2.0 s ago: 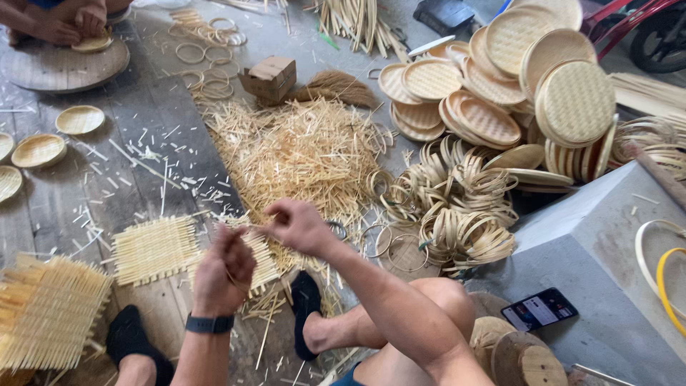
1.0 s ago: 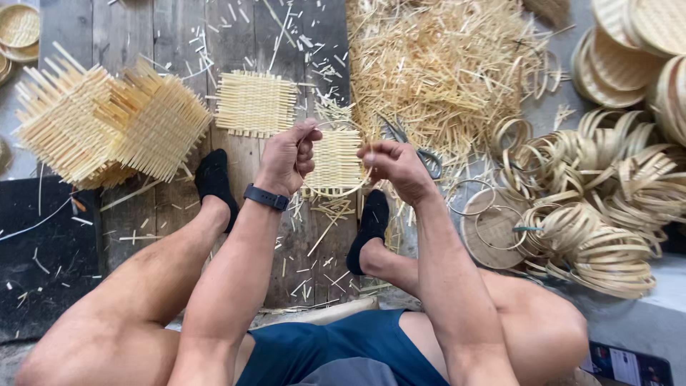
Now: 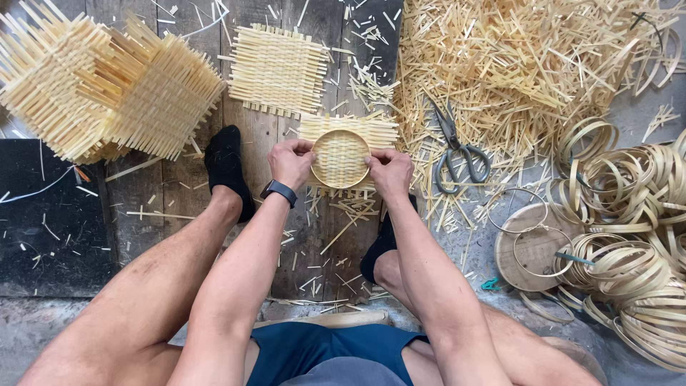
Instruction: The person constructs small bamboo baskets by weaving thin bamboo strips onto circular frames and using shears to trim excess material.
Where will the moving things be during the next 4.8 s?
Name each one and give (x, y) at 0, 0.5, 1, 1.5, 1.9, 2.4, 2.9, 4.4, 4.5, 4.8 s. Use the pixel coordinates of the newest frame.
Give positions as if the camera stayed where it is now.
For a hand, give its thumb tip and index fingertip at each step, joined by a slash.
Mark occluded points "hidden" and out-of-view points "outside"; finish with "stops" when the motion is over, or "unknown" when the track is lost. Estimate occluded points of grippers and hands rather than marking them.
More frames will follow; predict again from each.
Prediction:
large metal shears: (454, 148) (454, 148) (454, 148) (454, 148) (454, 148) (454, 148) (454, 148) (437, 170) (432, 169) (438, 175)
thin bamboo hoop: (341, 159) (337, 165) (339, 165) (338, 165) (338, 164) (339, 167) (342, 164) (347, 176) (353, 154) (356, 151)
woven bamboo mat: (345, 153) (339, 161) (341, 161) (341, 160) (341, 160) (343, 160) (346, 161) (348, 173) (356, 151) (357, 148)
round wooden mold with block handle: hidden hidden hidden hidden hidden hidden hidden (348, 176) (353, 154) (356, 151)
left hand: (313, 153)/(311, 146) (310, 161)/(304, 162) (311, 161)/(305, 158) (312, 159)/(306, 155) (309, 155)/(307, 152) (338, 144)/(340, 129) (346, 134)/(345, 132) (347, 186)/(356, 161) (351, 173)/(354, 148) (359, 162)/(356, 135)
right hand: (368, 159)/(373, 153) (363, 165)/(376, 159) (365, 164)/(369, 161) (364, 163)/(368, 160) (363, 166)/(367, 162) (344, 179)/(343, 197) (331, 187)/(329, 200) (433, 204)/(460, 186) (429, 197)/(453, 185) (430, 200)/(444, 195)

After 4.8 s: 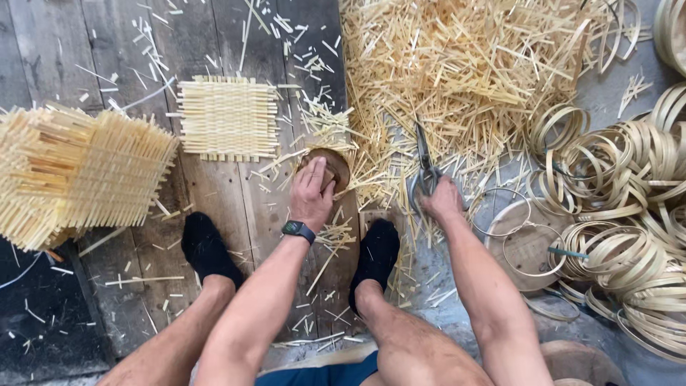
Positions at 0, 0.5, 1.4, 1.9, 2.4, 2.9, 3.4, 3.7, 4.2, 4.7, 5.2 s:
large metal shears: (428, 172) (385, 207) (379, 182) (374, 183) (372, 179) (373, 184) (376, 186) (367, 184) stops
thin bamboo hoop: (324, 173) (323, 179) (321, 183) (323, 188) (321, 184) (320, 187) (318, 191) (322, 192) (323, 194) (319, 193) (320, 199)
woven bamboo mat: (325, 169) (323, 174) (323, 177) (323, 181) (321, 179) (321, 182) (319, 185) (323, 188) (324, 190) (321, 191) hidden
round wooden mold with block handle: (324, 173) (323, 182) (323, 184) (322, 185) (321, 183) (321, 186) (319, 191) (323, 193) (323, 194) (320, 195) (321, 200)
left hand: (331, 183)/(320, 157) (342, 192)/(312, 176) (333, 197)/(321, 174) (318, 197)/(328, 175) (328, 199)/(334, 178) (319, 200)/(326, 174) (330, 203)/(320, 173) (332, 207)/(330, 181) (335, 206)/(335, 183) (326, 206)/(333, 187) (316, 214)/(329, 191)
right hand: (423, 200)/(438, 191) (377, 223)/(408, 207) (392, 191)/(410, 182) (383, 190)/(402, 182) (392, 187)/(403, 183) (393, 188)/(404, 187) (395, 189)/(405, 185) (382, 197)/(397, 184) stops

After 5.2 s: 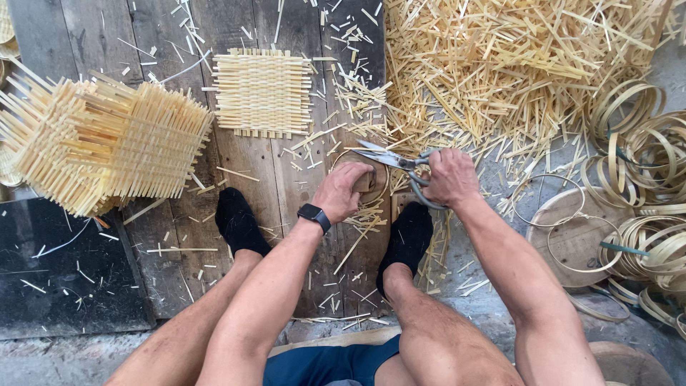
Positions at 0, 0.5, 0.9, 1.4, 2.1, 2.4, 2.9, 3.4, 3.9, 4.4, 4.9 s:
large metal shears: (407, 165) (467, 139) stops
thin bamboo hoop: (359, 177) (361, 178) (365, 185) (361, 180) (363, 187) (347, 205) outside hidden hidden hidden hidden
woven bamboo mat: hidden hidden hidden hidden hidden (347, 205) outside hidden hidden hidden hidden
round wooden mold with block handle: (360, 178) (361, 179) (364, 188) (360, 178) (372, 192) (397, 189) (394, 189) (372, 197) (352, 182) stops
woven bamboo mat: (263, 93) (263, 93) (263, 93) (263, 93) (263, 93) (263, 93) (263, 93) (272, 123) (267, 92) (271, 85) (266, 94)
left hand: (355, 191)/(369, 168) (365, 187)/(354, 147) (355, 161)/(355, 157) (337, 180)/(345, 181) (357, 172)/(357, 164) (340, 171)/(341, 177) (271, 106)/(229, 94) (267, 150)/(248, 151) (250, 128)/(246, 131) (247, 119)/(243, 130) (293, 142)/(265, 99)
right hand: (422, 173)/(439, 167) (453, 172)/(476, 147) (384, 181)/(385, 174) (384, 186)/(383, 190) (365, 197)/(380, 193) (416, 193)/(406, 193) (410, 199)/(401, 192) (383, 215)/(382, 182) (372, 181)/(367, 174) (372, 195)/(368, 196) (369, 195)/(368, 201)

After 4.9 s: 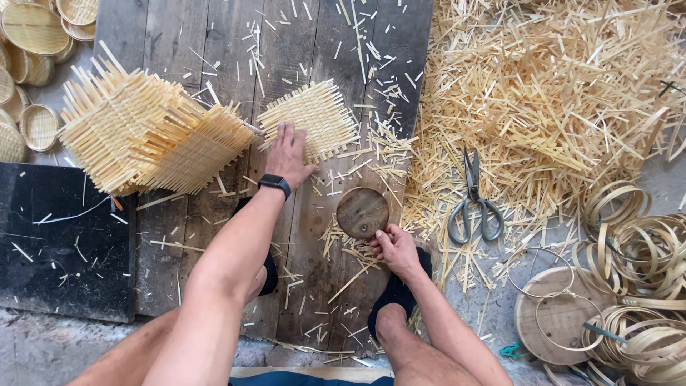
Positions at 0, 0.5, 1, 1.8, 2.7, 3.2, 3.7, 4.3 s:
woven bamboo mat: (309, 122) (306, 110) (307, 120) (362, 209) (384, 219) stops
thin bamboo hoop: (540, 272) (540, 272) (540, 272) (540, 272) (577, 276) outside outside outside
left hand: (319, 168)/(304, 127) (304, 134)/(304, 140) (272, 125)/(273, 132) (340, 207)/(328, 194) (320, 171)/(299, 150) (490, 345)/(498, 302) (383, 312)/(398, 299) (348, 264)/(355, 324)
right hand: (377, 232)/(375, 237) (378, 233)/(377, 233) (398, 224)/(394, 223) (385, 216)/(389, 212) (552, 293)/(550, 286) (488, 350)/(488, 320) (408, 376)/(410, 358) (373, 324)/(380, 328)

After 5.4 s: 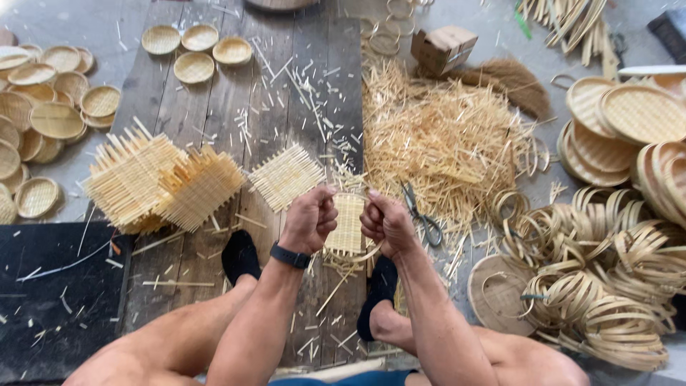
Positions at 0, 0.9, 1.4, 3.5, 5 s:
woven bamboo mat: (345, 224) (345, 224) (345, 224) (341, 212) (344, 210)
thin bamboo hoop: (349, 225) (339, 201) (331, 208) (341, 207) hidden
left hand: (331, 189)/(323, 199) (311, 183)/(311, 198) (310, 207)/(308, 205) (332, 203)/(332, 200) (333, 214)/(329, 205)
right hand: (373, 189)/(381, 216) (373, 191)/(360, 211) (356, 214)/(358, 212) (327, 245)/(323, 258) (404, 220)/(409, 221)

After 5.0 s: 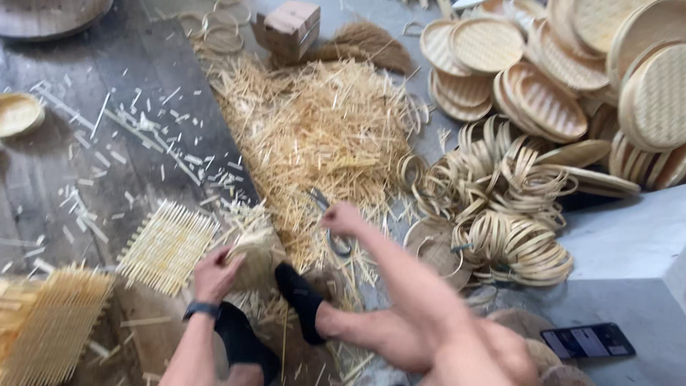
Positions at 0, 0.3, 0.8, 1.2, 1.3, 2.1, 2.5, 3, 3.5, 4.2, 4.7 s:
large metal shears: (330, 220) (330, 220) (323, 226) (339, 261) (336, 239) (300, 252) (299, 248) (304, 245) (306, 243) (291, 244) (291, 245)
woven bamboo mat: (253, 249) (246, 249) (242, 261) (249, 261) (249, 260) (250, 259) (250, 257) (253, 258) (248, 258) (254, 261) (255, 259)
left hand: (244, 258)/(236, 249) (254, 276)/(256, 268) (251, 272)/(238, 251) (258, 274)/(245, 252) (262, 273)/(242, 253) (253, 271)/(254, 254) (266, 268)/(249, 255) (268, 271)/(254, 254) (266, 271)/(258, 253) (266, 276)/(255, 254) (267, 273)/(261, 252)
right hand: (320, 225)/(325, 223) (372, 210)/(376, 208) (334, 253)/(340, 235) (337, 265)/(340, 262) (333, 248)/(336, 247) (317, 253)/(324, 245) (317, 245)/(324, 240) (323, 246)/(329, 240) (321, 247)/(331, 237) (308, 251)/(320, 238) (312, 253)/(322, 241)

